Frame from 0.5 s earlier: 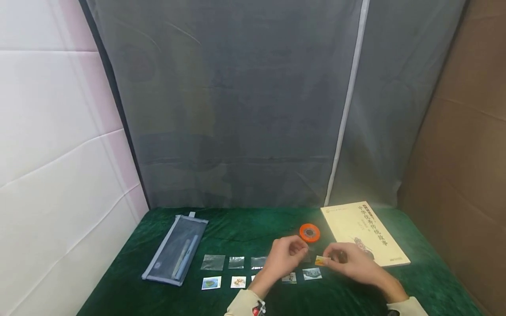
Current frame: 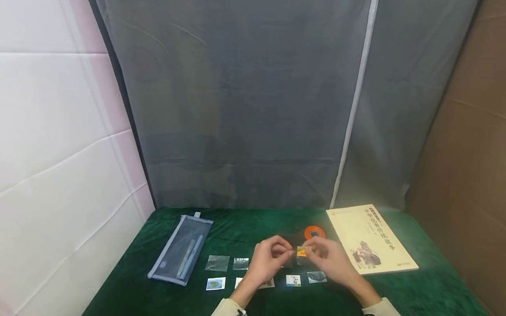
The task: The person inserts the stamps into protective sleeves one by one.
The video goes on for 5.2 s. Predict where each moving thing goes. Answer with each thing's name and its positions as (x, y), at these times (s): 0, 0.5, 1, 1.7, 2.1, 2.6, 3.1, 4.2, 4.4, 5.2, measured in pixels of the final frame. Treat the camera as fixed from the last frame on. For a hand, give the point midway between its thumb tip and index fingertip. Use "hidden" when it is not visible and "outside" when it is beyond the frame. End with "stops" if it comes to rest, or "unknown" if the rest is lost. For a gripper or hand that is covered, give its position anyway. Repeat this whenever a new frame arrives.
clear plastic sleeve: (292, 252) (292, 254) (292, 253) (293, 255) (294, 256) (295, 256) (295, 256) (295, 257) (296, 258) (302, 260)

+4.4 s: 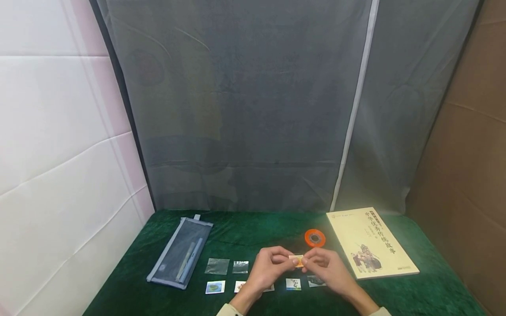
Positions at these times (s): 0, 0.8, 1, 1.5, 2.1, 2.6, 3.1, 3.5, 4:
orange-yellow stamp: (296, 261) (303, 264) (308, 265) (334, 276) (336, 277) hidden hidden hidden (342, 275)
clear plastic sleeve: (296, 261) (302, 263) (307, 264) (334, 275) (336, 277) hidden hidden hidden hidden
grey-blue stamp: (316, 281) (316, 281) (316, 281) (316, 281) (316, 281) (316, 281) (315, 278) (315, 266) (295, 255)
clear plastic sleeve: hidden hidden hidden hidden hidden hidden (308, 264) (303, 259) (284, 255)
left hand: (286, 257) (289, 258) (293, 260) (317, 270) (319, 269) (305, 258) (296, 259) (293, 254) (275, 253)
right hand: (292, 259) (293, 257) (297, 257) (321, 267) (324, 272) (309, 272) (307, 277) (302, 266) (281, 253)

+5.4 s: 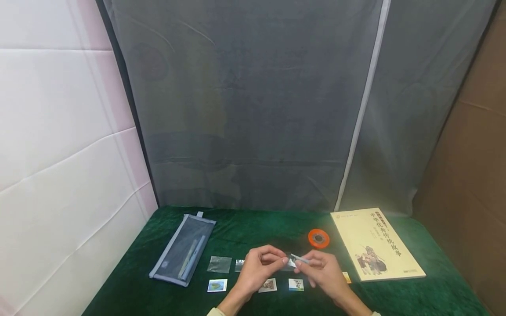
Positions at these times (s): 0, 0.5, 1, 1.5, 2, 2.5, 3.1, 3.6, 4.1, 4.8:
grey-blue stamp: (300, 258) (301, 258) (299, 260) (298, 260) (297, 260) (295, 261) (294, 264) stops

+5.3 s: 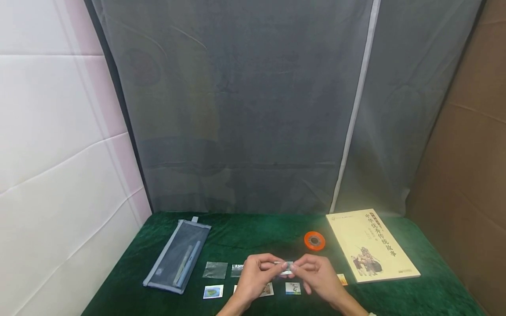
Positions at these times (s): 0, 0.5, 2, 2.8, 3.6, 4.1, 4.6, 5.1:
grey-blue stamp: (289, 267) (289, 268) (312, 283) (312, 283) hidden hidden hidden hidden
clear plastic sleeve: (287, 267) (288, 268) (312, 283) (312, 283) hidden hidden hidden hidden
white stamp with blue-green picture: (293, 288) (293, 288) (293, 288) (293, 287) (293, 281) (290, 263) stops
clear plastic sleeve: hidden hidden hidden (285, 268) (279, 262) (274, 261) (277, 261) (279, 263)
left hand: (275, 262) (278, 265) (296, 272) (276, 258) (269, 259) (262, 257) (265, 256) (267, 257)
right hand: (281, 267) (281, 263) (305, 275) (282, 285) (281, 280) (276, 260) stops

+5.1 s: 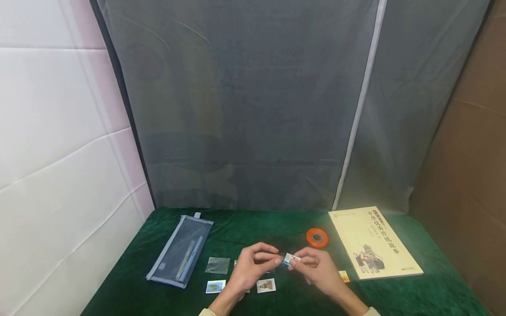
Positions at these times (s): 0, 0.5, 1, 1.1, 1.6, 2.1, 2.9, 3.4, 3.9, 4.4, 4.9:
white stamp with blue-green picture: (292, 260) (291, 262) (289, 263) (289, 262) (287, 261) (286, 261) (286, 263) (291, 269) (294, 273) (294, 277) (294, 277)
clear plastic sleeve: (281, 259) (282, 261) (282, 261) (282, 261) (283, 261) (284, 261) (285, 263) (290, 269) (293, 273) (293, 277) (294, 277)
left hand: (269, 254) (270, 255) (271, 257) (271, 256) (271, 255) (271, 256) (273, 258) (276, 263) (277, 264) (278, 271) (278, 271)
right hand: (281, 260) (279, 263) (280, 262) (280, 260) (282, 259) (281, 260) (280, 261) (281, 262) (285, 265) (285, 270) (284, 271)

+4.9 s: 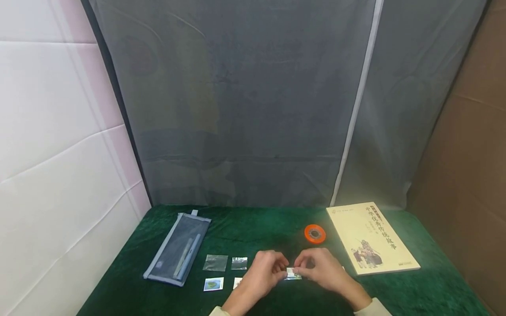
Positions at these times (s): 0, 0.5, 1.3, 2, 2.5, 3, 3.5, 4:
white stamp with brown picture: (266, 283) (266, 283) (266, 283) (265, 280) (276, 259) (287, 243) (286, 245) (283, 250)
clear plastic sleeve: hidden hidden (266, 264) (265, 266) (270, 252) (275, 248) stops
left hand: (276, 268) (275, 267) (257, 252) (256, 258) (262, 250) (264, 245) stops
right hand: (282, 268) (280, 267) (260, 275) (259, 278) (267, 257) (278, 241) (276, 243) (274, 247)

